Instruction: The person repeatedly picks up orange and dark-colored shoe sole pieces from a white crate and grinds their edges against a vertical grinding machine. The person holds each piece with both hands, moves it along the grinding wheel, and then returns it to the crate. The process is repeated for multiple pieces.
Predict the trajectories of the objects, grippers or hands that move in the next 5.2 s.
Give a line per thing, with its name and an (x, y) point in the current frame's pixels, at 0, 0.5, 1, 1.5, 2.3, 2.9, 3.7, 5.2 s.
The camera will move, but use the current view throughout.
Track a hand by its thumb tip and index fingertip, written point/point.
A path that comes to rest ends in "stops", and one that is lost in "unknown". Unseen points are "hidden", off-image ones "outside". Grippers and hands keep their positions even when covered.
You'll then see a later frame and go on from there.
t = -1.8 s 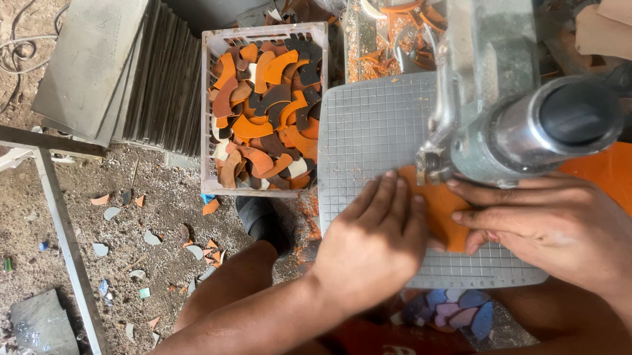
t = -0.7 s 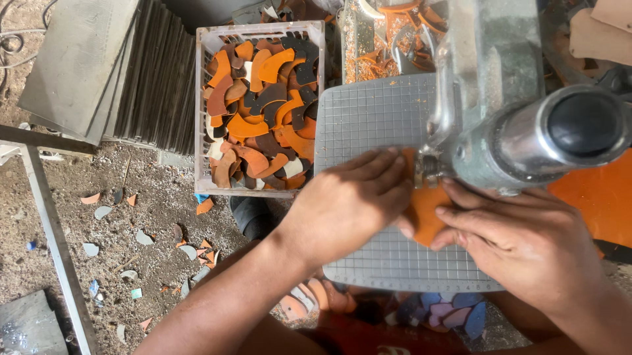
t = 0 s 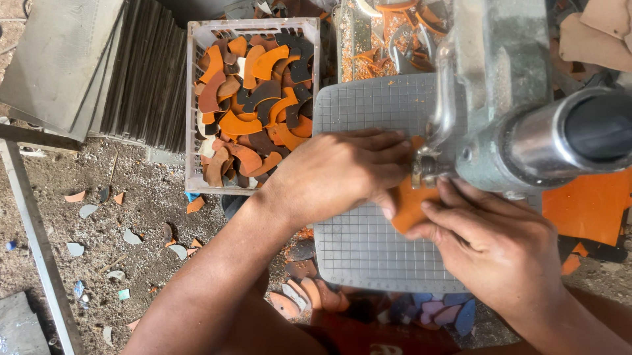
curved orange sole piece: (411, 192) (403, 186) (394, 184) (392, 189) (404, 167) (406, 154) (410, 143) hidden
left hand: (391, 216)/(400, 175) (388, 203)/(402, 160) (382, 198)/(399, 146) (409, 225)/(386, 187) (407, 199)/(391, 174) (402, 191)/(395, 167) (405, 180)/(396, 156) (218, 151)/(201, 137)
right hand: (434, 216)/(432, 202) (419, 216)/(426, 201) (406, 211)/(430, 205) (428, 239)/(457, 190) (430, 232)/(456, 200) (429, 225)/(455, 190) (431, 222)/(462, 178) (443, 208)/(447, 191)

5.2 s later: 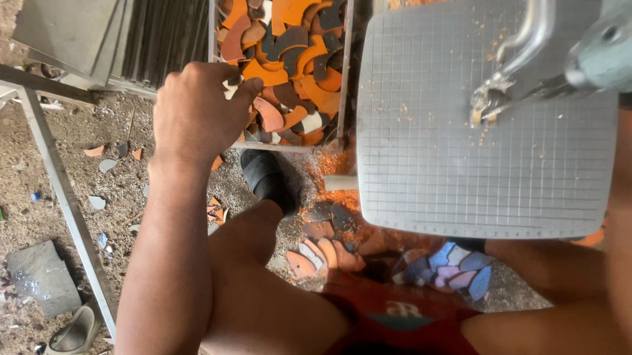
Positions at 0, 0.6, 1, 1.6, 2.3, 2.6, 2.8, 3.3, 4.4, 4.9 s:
curved orange sole piece: hidden hidden hidden hidden hidden hidden (419, 263) (494, 171) (493, 151) (496, 150)
left hand: (254, 87)/(235, 73) (248, 98)/(225, 79) (248, 110)/(225, 90) (254, 112)/(233, 98) (264, 124)/(246, 104) (276, 117)/(262, 99) (305, 111)/(288, 95) (481, 231)/(477, 185) (493, 218)/(471, 157) (485, 200)/(475, 150)
right hand: (476, 169)/(482, 151) (413, 215)/(428, 200) (438, 198)/(452, 189) (411, 204)/(419, 195) (408, 219)/(413, 217) (407, 225)/(410, 221) (438, 278)/(420, 235) (527, 205)/(523, 170) (538, 185)/(519, 166) (531, 178)/(521, 157)

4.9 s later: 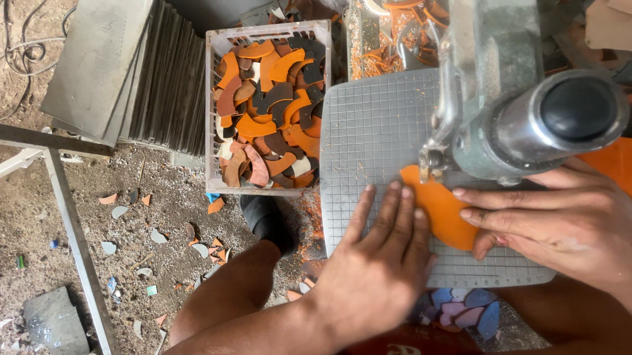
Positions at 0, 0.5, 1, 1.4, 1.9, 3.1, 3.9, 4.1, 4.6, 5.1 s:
curved orange sole piece: (441, 208) (437, 205) (426, 200) (421, 192) (418, 184) (419, 165) (420, 147) (422, 143) (423, 134) (427, 122)
left hand: (428, 259)/(417, 211) (424, 244)/(413, 206) (413, 228)/(402, 193) (401, 218)/(395, 183) (398, 207)/(391, 167) (424, 213)/(400, 184) (403, 187)/(402, 163) (400, 182)/(402, 164) (403, 176)/(403, 152) (406, 159)/(406, 143)
right hand: (481, 232)/(467, 213) (477, 235)/(464, 217) (456, 244)/(452, 215) (438, 231)/(439, 214) (417, 223)/(439, 203) (441, 214)/(465, 166) (445, 202)/(467, 169) (446, 202)/(464, 177) (442, 198)/(460, 171) (446, 193)/(462, 189)

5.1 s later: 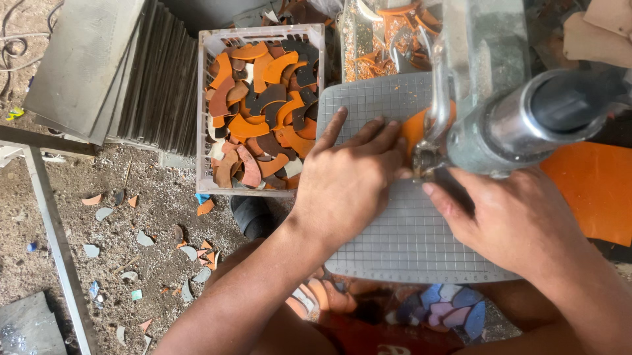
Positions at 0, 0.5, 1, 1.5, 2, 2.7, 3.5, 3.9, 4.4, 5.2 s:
curved orange sole piece: (418, 125) (318, 63) (261, 87) stops
curved orange sole piece: hidden hidden hidden hidden (414, 267) (420, 224) (432, 216) (433, 216) (429, 215) (426, 209)
left hand: (400, 160)/(400, 144) (313, 108)/(299, 76) (237, 142)/(224, 131) (238, 151)/(222, 138) (334, 208)/(330, 177) (423, 265)/(398, 215) (426, 243)/(398, 213) (419, 236)/(400, 212) (416, 228)/(394, 210) (421, 221)/(393, 201)
right hand: (437, 194)/(452, 190) (510, 163)/(528, 138) (386, 261)/(384, 252) (382, 272)/(362, 258) (463, 269)/(458, 269) (459, 279)/(448, 242) (468, 259)/(456, 225) (469, 250)/(461, 225) (462, 250)/(455, 218) (456, 246)/(458, 220)

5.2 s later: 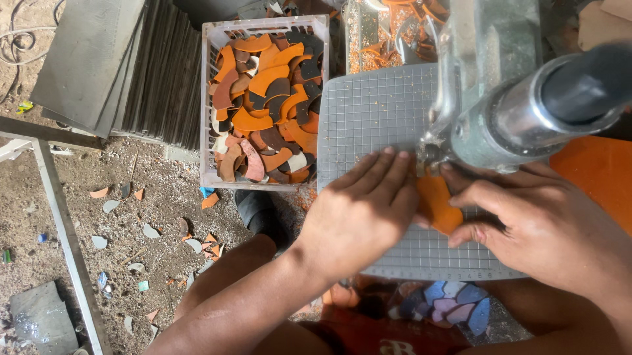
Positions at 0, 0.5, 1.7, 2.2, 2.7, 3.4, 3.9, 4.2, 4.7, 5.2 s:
curved orange sole piece: (433, 197) (433, 193) (422, 176) (420, 164) (417, 149) (414, 142) (421, 135) (424, 129) (425, 122) (417, 94)
left hand: (427, 208)/(399, 188) (422, 206)/(399, 176) (400, 170)/(411, 141) (400, 169)/(413, 132) (398, 162)/(393, 127) (418, 204)/(397, 175) (402, 185)/(400, 172) (401, 181)/(399, 170) (406, 174)/(404, 149) (379, 138)/(388, 134)
right hand: (464, 235)/(466, 209) (462, 225)/(466, 204) (427, 215)/(454, 193) (415, 212)/(455, 193) (404, 207)/(450, 202) (457, 203)/(460, 175) (450, 211)/(464, 191) (447, 207)/(462, 189) (443, 199)/(457, 181) (441, 191)/(461, 169)

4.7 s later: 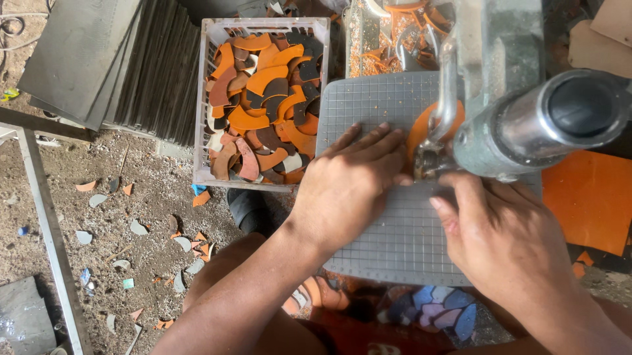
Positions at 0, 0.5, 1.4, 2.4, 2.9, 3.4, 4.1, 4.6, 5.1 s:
curved orange sole piece: (423, 128) (415, 100) hidden hidden (228, 79) stops
curved orange sole piece: hidden hidden hidden hidden hidden (453, 286) (426, 226) (434, 219) (433, 216)
left hand: (404, 178)/(404, 153) (379, 141)/(388, 138) (184, 127)/(192, 116) (218, 139)/(206, 132) (281, 138)/(267, 122) (310, 152)/(300, 139) (417, 281)/(394, 227) (446, 262)/(408, 204) (451, 258)/(407, 203)
right hand: (439, 204)/(453, 187) (437, 197)/(457, 176) (371, 275)/(378, 265) (415, 252)/(418, 240) (443, 278)/(428, 262) (477, 339)/(468, 319) (487, 257)/(464, 239) (482, 248)/(460, 222) (481, 248)/(459, 228)

